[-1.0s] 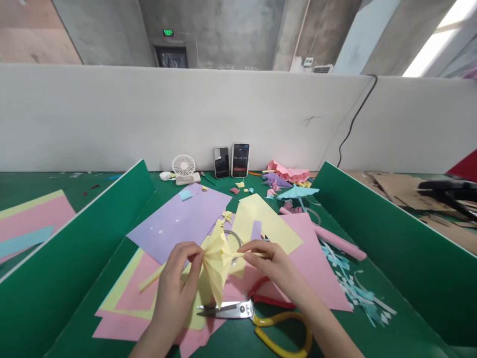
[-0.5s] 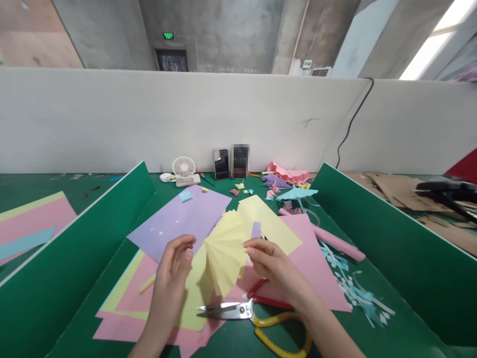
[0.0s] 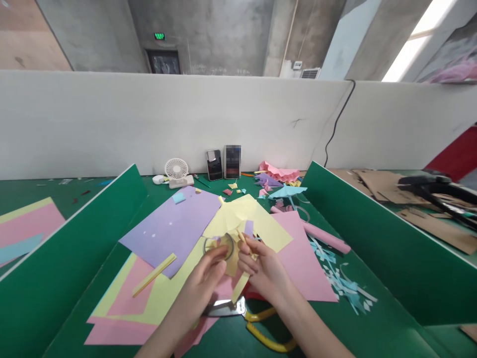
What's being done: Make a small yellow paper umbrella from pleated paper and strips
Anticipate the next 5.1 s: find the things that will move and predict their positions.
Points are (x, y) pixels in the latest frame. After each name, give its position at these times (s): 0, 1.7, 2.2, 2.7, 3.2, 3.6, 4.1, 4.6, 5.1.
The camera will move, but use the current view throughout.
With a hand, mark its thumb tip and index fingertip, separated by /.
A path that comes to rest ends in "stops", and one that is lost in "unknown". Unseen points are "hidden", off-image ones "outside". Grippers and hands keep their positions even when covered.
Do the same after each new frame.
yellow pleated paper umbrella: (235, 242) hidden hidden (207, 254) (214, 254) (217, 257) (217, 257) (218, 257) (221, 252)
right hand: (245, 238)/(246, 242) (238, 247)/(237, 246) (262, 229)/(255, 217) (231, 227)/(224, 234) (237, 227)/(228, 227) (234, 234)/(223, 230) (235, 234)/(224, 230) (235, 231)/(224, 227) (245, 220)/(237, 218)

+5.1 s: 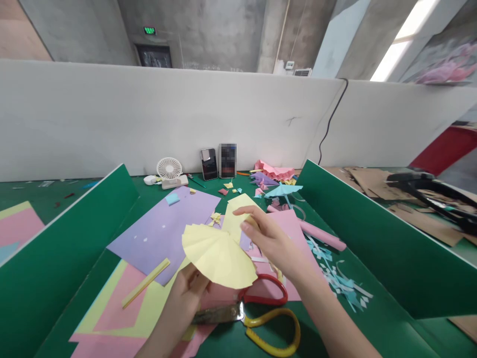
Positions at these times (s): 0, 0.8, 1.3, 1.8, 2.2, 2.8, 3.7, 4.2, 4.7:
yellow pleated paper umbrella: (218, 256) (221, 262) (221, 263) (226, 259) (229, 253) (231, 249) (229, 293) stops
left hand: (213, 268)/(211, 282) (218, 261)/(223, 255) (219, 258)/(221, 238) (221, 269)/(223, 251) (218, 272)/(227, 254) (210, 262)/(213, 265) (230, 276)/(236, 264) (233, 271)/(240, 270) (232, 268)/(240, 272)
right hand: (243, 222)/(234, 220) (230, 239)/(230, 248) (230, 240)/(228, 248) (233, 234)/(235, 243) (242, 224)/(243, 234) (241, 223)/(242, 233) (226, 253)/(224, 261) (222, 248)/(222, 264) (223, 250)/(220, 264)

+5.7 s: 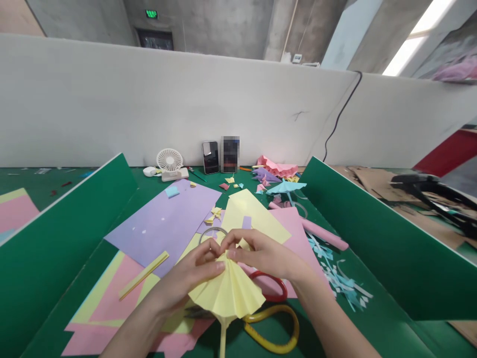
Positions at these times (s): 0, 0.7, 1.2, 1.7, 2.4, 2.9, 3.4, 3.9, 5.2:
yellow pleated paper umbrella: (227, 287) (227, 285) (227, 281) (221, 259) (219, 240) (219, 237) (216, 241) stops
left hand: (227, 263)/(224, 259) (227, 259)/(227, 258) (225, 255)/(221, 257) (191, 225)/(197, 226) (197, 248)/(189, 215) (201, 254)/(204, 251) (191, 251)/(196, 253) (185, 243)/(189, 236) (171, 239)/(180, 229)
right hand: (226, 251)/(223, 256) (230, 251)/(225, 255) (227, 247)/(225, 256) (237, 236)/(231, 243) (242, 227)/(235, 231) (245, 232)/(236, 233) (240, 231)/(235, 235) (241, 232)/(236, 235) (242, 236)/(235, 238)

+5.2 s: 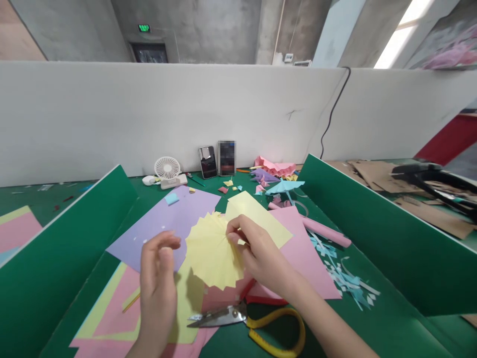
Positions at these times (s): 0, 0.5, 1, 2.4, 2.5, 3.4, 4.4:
yellow pleated paper umbrella: (214, 250) (217, 288) (217, 252) (223, 247) (224, 247) (221, 246) (212, 244)
left hand: (168, 248)/(177, 237) (209, 260)/(221, 250) (175, 232)/(187, 224) (208, 255)/(218, 254) (209, 256)/(219, 254) (207, 253)/(210, 256) (205, 258)/(205, 252)
right hand: (240, 239)/(232, 242) (228, 258)/(216, 266) (240, 232)/(235, 239) (244, 233)/(240, 235) (245, 234)/(242, 236) (242, 233)/(238, 235) (248, 216)/(242, 218)

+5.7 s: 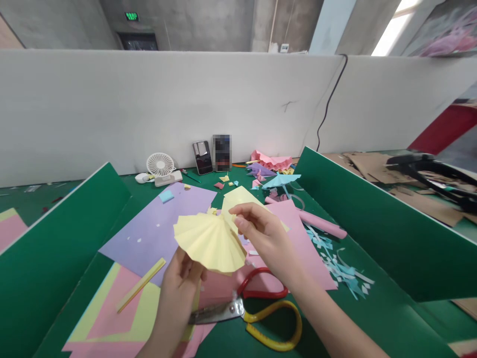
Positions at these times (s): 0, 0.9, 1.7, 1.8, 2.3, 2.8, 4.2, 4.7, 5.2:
yellow pleated paper umbrella: (210, 242) (218, 244) (220, 244) (218, 241) (219, 243) (219, 243) (220, 243) (221, 247) (220, 250)
left hand: (204, 254)/(202, 249) (210, 257)/(210, 259) (209, 256)/(207, 266) (209, 255)/(205, 268) (209, 257)/(202, 270) (210, 256)/(207, 267) (210, 252)/(208, 271) (213, 253)/(209, 272) (216, 256)/(212, 257)
right hand: (236, 216)/(231, 216) (232, 219)/(223, 219) (239, 213)/(238, 218) (242, 212)/(237, 212) (235, 218)/(235, 222) (234, 217)/(229, 219) (233, 220)/(223, 217) (232, 219)/(226, 223) (233, 222)/(222, 222)

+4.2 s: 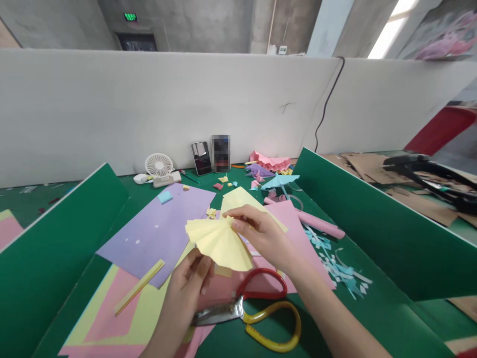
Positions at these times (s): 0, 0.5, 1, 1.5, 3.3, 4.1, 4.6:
yellow pleated paper umbrella: (219, 244) (220, 248) (219, 251) (220, 256) (211, 247) (201, 267) (202, 272)
left hand: (210, 253)/(207, 272) (213, 254)/(209, 273) (216, 257)/(212, 258) (209, 257)/(212, 247) (145, 246)/(146, 237) (181, 273)/(202, 266) (189, 268)/(203, 268)
right hand: (232, 220)/(223, 218) (231, 220)/(225, 224) (232, 223)/(221, 223) (232, 223)/(227, 228) (230, 232)/(223, 238) (222, 268)/(203, 268) (217, 265)/(205, 271)

